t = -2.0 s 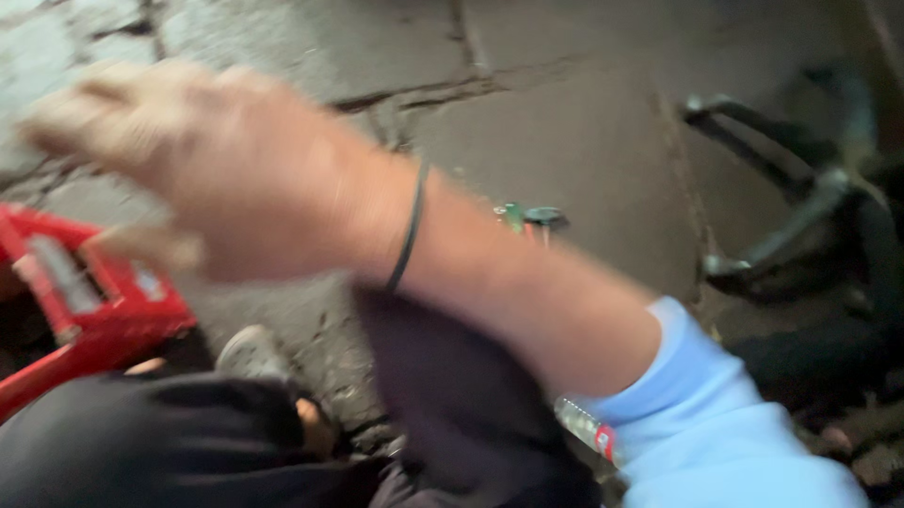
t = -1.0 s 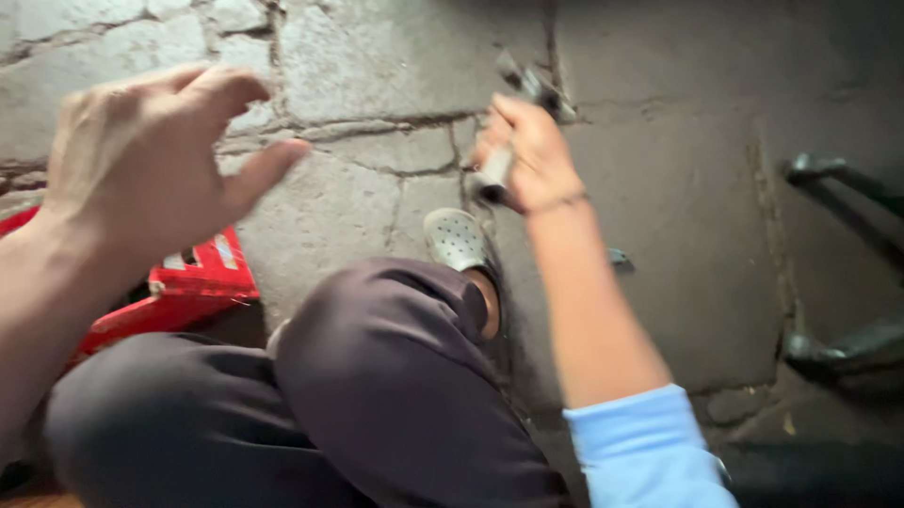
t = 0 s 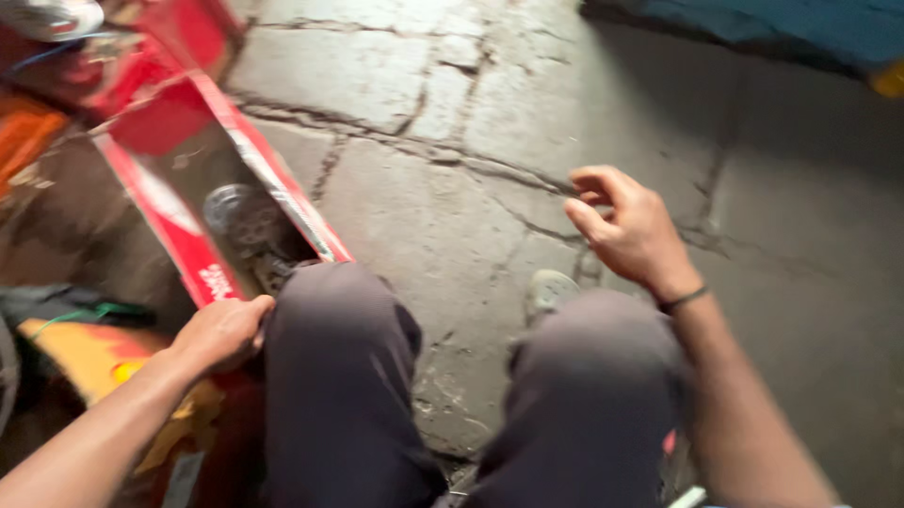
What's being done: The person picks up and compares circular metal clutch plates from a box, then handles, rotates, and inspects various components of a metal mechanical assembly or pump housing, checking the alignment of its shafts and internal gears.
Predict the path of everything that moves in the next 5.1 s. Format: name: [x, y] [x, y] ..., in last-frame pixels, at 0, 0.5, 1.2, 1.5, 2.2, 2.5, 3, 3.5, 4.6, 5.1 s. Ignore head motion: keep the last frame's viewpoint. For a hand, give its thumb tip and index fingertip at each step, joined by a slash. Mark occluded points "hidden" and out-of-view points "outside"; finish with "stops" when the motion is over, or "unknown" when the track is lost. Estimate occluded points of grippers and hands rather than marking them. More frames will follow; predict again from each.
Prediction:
round metal plate with tan patches: hidden hidden hidden hidden hidden [485, 242] [495, 229] [479, 211] [470, 200] [489, 210]
dark round perforated metal plate: hidden hidden hidden hidden [242, 146] [507, 235] [573, 249] [611, 222] [597, 273] [586, 286]
left hand: [264, 328]/[267, 311] [265, 259]/[264, 257] [281, 234]/[255, 235] [279, 233]/[265, 239] [213, 147]/[216, 157] [469, 214]/[478, 228] [470, 214]/[485, 227] [441, 198]/[460, 204] [432, 199]/[443, 199] [453, 205]/[465, 206]
right hand: [573, 208]/[579, 183] [414, 277]/[395, 229] [480, 294]/[482, 271] [469, 303]/[469, 279] [496, 324]/[486, 286] [565, 224]/[551, 216] [619, 223]/[604, 222] [670, 198]/[653, 199] [622, 218]/[594, 216] [546, 211]/[538, 228]

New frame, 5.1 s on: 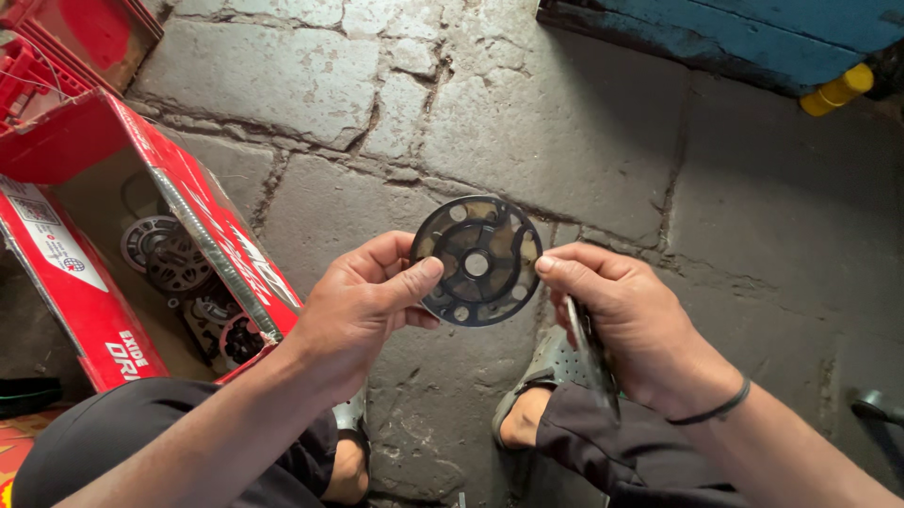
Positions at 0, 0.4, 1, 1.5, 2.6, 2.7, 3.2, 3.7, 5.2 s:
round metal plate with tan patches: [476, 262] [447, 303] [441, 318] [447, 325] [448, 319] [449, 319] [442, 321] [435, 317] [499, 261]
dark round perforated metal plate: [592, 353] [500, 389] [516, 410] [506, 416] [498, 409] [498, 409] [508, 408] [499, 414] [617, 360]
left hand: [434, 261]/[446, 257] [387, 215]/[458, 232] [355, 204]/[495, 223] [345, 205]/[512, 243] [344, 206]/[513, 237] [347, 212]/[513, 237] [391, 283]/[510, 241] [379, 284]/[499, 239] [443, 272]/[470, 279]
right hand: [543, 264]/[532, 280] [461, 358]/[469, 330] [452, 405]/[455, 318] [449, 411]/[445, 338] [432, 401]/[450, 328] [432, 399]/[449, 326] [441, 401]/[453, 317] [440, 403]/[438, 326] [556, 269]/[557, 281]

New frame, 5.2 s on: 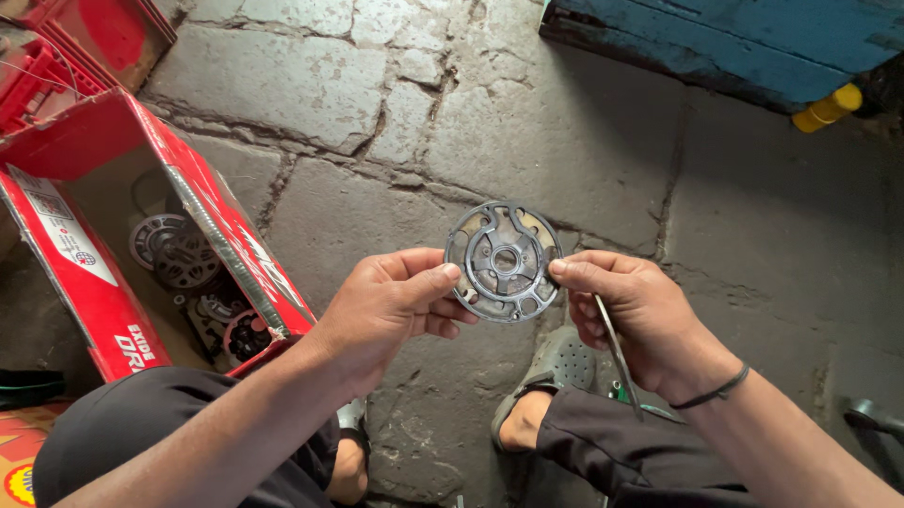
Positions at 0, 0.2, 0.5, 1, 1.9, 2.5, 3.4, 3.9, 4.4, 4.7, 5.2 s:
round metal plate with tan patches: [504, 261] [501, 264] [497, 263] [500, 265] [511, 263] [503, 277] stops
dark round perforated metal plate: [617, 356] [615, 357] [613, 357] [613, 350] [544, 314] [521, 326] [502, 280] [531, 258] [498, 273] [623, 311] [620, 302]
left hand: [453, 269]/[477, 276] [452, 267]/[473, 278] [448, 267]/[469, 277] [450, 270]/[470, 278] [400, 222]/[415, 225] [370, 206]/[398, 216] [382, 181]/[401, 190] [307, 129]/[335, 136] [132, 208]/[165, 210] [108, 273]/[124, 267] [250, 335]/[244, 325]
right hand: [560, 268]/[560, 280] [556, 269]/[557, 283] [555, 270]/[556, 282] [558, 265]/[554, 270] [532, 271]/[533, 269] [519, 289]/[519, 289] [519, 266]/[512, 255] [562, 230]/[542, 216] [528, 243]/[506, 239] [616, 274]/[592, 268] [629, 274]/[608, 272]

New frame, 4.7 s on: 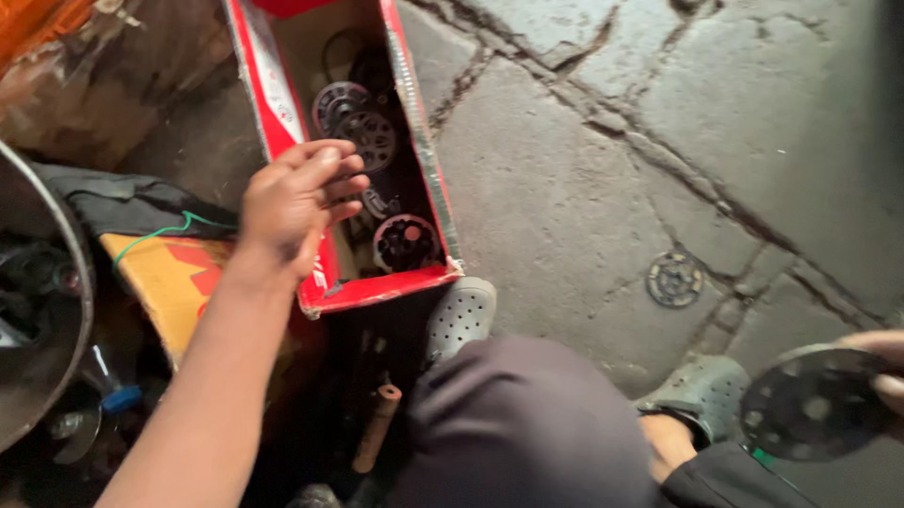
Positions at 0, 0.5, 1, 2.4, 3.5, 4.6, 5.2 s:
dark round perforated metal plate: [819, 405] [804, 384] [771, 375] [740, 367] [562, 377] [597, 426] [597, 426]
cast metal pump housing: [364, 141] [364, 141] [364, 141] [349, 139] [638, 298] [702, 376] [656, 282]
steel shaft with swash plate: hidden hidden hidden [351, 122] [667, 312] [699, 369] [611, 282]
left hand: [326, 154]/[338, 151] [393, 241]/[390, 228] [389, 244]/[378, 235] [333, 157]/[335, 167] [541, 282]/[513, 301] outside/[671, 353] [707, 418]/[614, 227]
right hand: [836, 361]/[800, 336] [840, 361]/[805, 343] [826, 355]/[801, 335] [795, 348]/[771, 323] [586, 370]/[579, 365] outside/[740, 289] [690, 374]/[647, 332]

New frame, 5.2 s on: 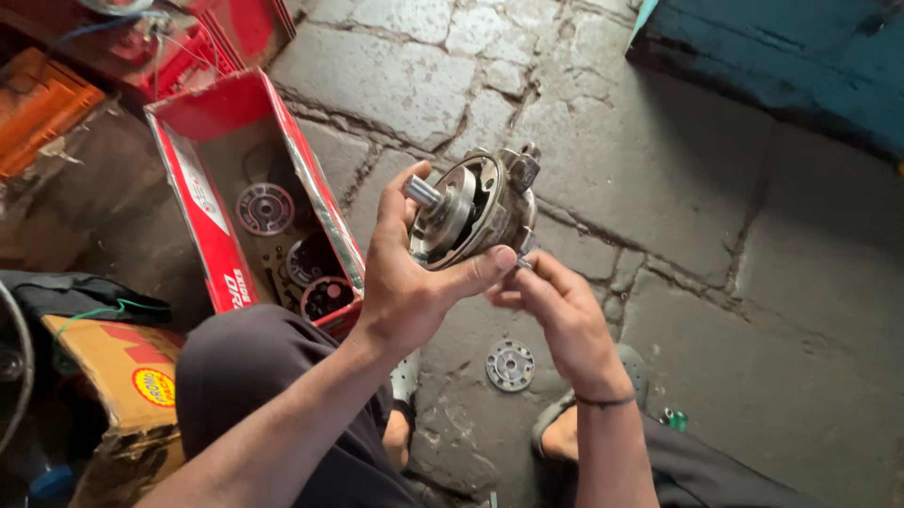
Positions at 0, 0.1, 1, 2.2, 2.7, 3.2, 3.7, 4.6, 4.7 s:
cast metal pump housing: [487, 212] [486, 203] [500, 224] [504, 231] [507, 233] [509, 243] [507, 233] [505, 232] [513, 225]
steel shaft with swash plate: [448, 209] [446, 205] [457, 216] [464, 224] [466, 223] [470, 228] [468, 224] [464, 221] [468, 215]
left hand: [504, 257]/[435, 168] [500, 248]/[428, 158] [503, 278]/[436, 169] [505, 286]/[445, 174] [513, 291]/[449, 170] [513, 299]/[447, 171] [513, 294]/[447, 168] [508, 284]/[451, 170] [514, 273]/[453, 168]
right hand: [526, 268]/[501, 256] [521, 276]/[502, 282] [542, 266]/[509, 300] [562, 271]/[515, 278] [541, 282]/[507, 286] [572, 277]/[514, 285] [541, 286]/[515, 284] [564, 262]/[500, 275] [554, 268]/[520, 257]

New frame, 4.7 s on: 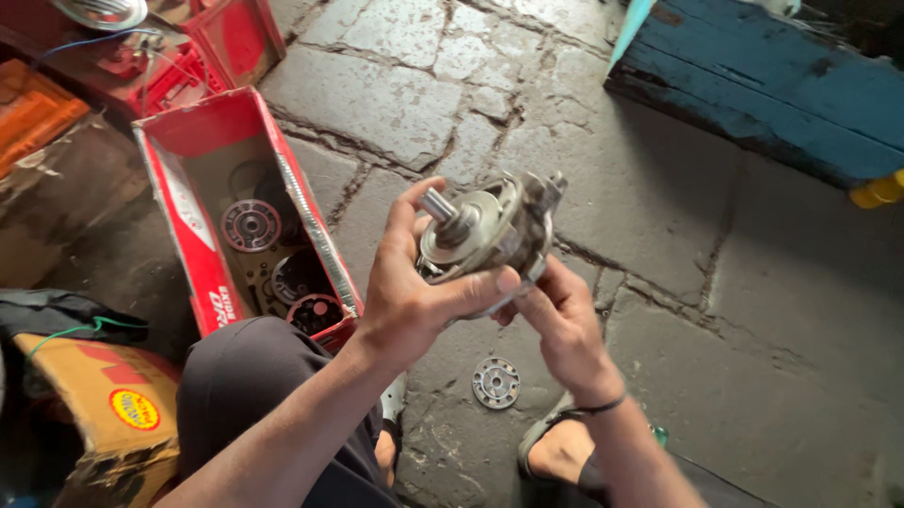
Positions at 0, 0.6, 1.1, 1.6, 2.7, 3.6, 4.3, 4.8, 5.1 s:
cast metal pump housing: [500, 237] [588, 312] [588, 301] [587, 291] [581, 276] [592, 291] [591, 293] [604, 290] [640, 284]
steel shaft with swash plate: [458, 227] [536, 294] [533, 288] [525, 272] [509, 258] [504, 257] [508, 258] [503, 248] [460, 216]
left hand: [503, 282]/[442, 183] [546, 369]/[557, 245] [541, 346]/[550, 237] [547, 334]/[549, 237] [549, 318]/[536, 224] [547, 336]/[543, 235] [562, 311]/[537, 236] [545, 289]/[535, 240] [479, 222]/[503, 208]
right hand: [539, 278]/[507, 268] [609, 350]/[595, 322] [613, 348]/[596, 316] [601, 334]/[583, 294] [633, 300]/[615, 306] [627, 302]/[586, 332] [677, 262]/[574, 266] [658, 288]/[583, 276] [721, 261]/[612, 240]

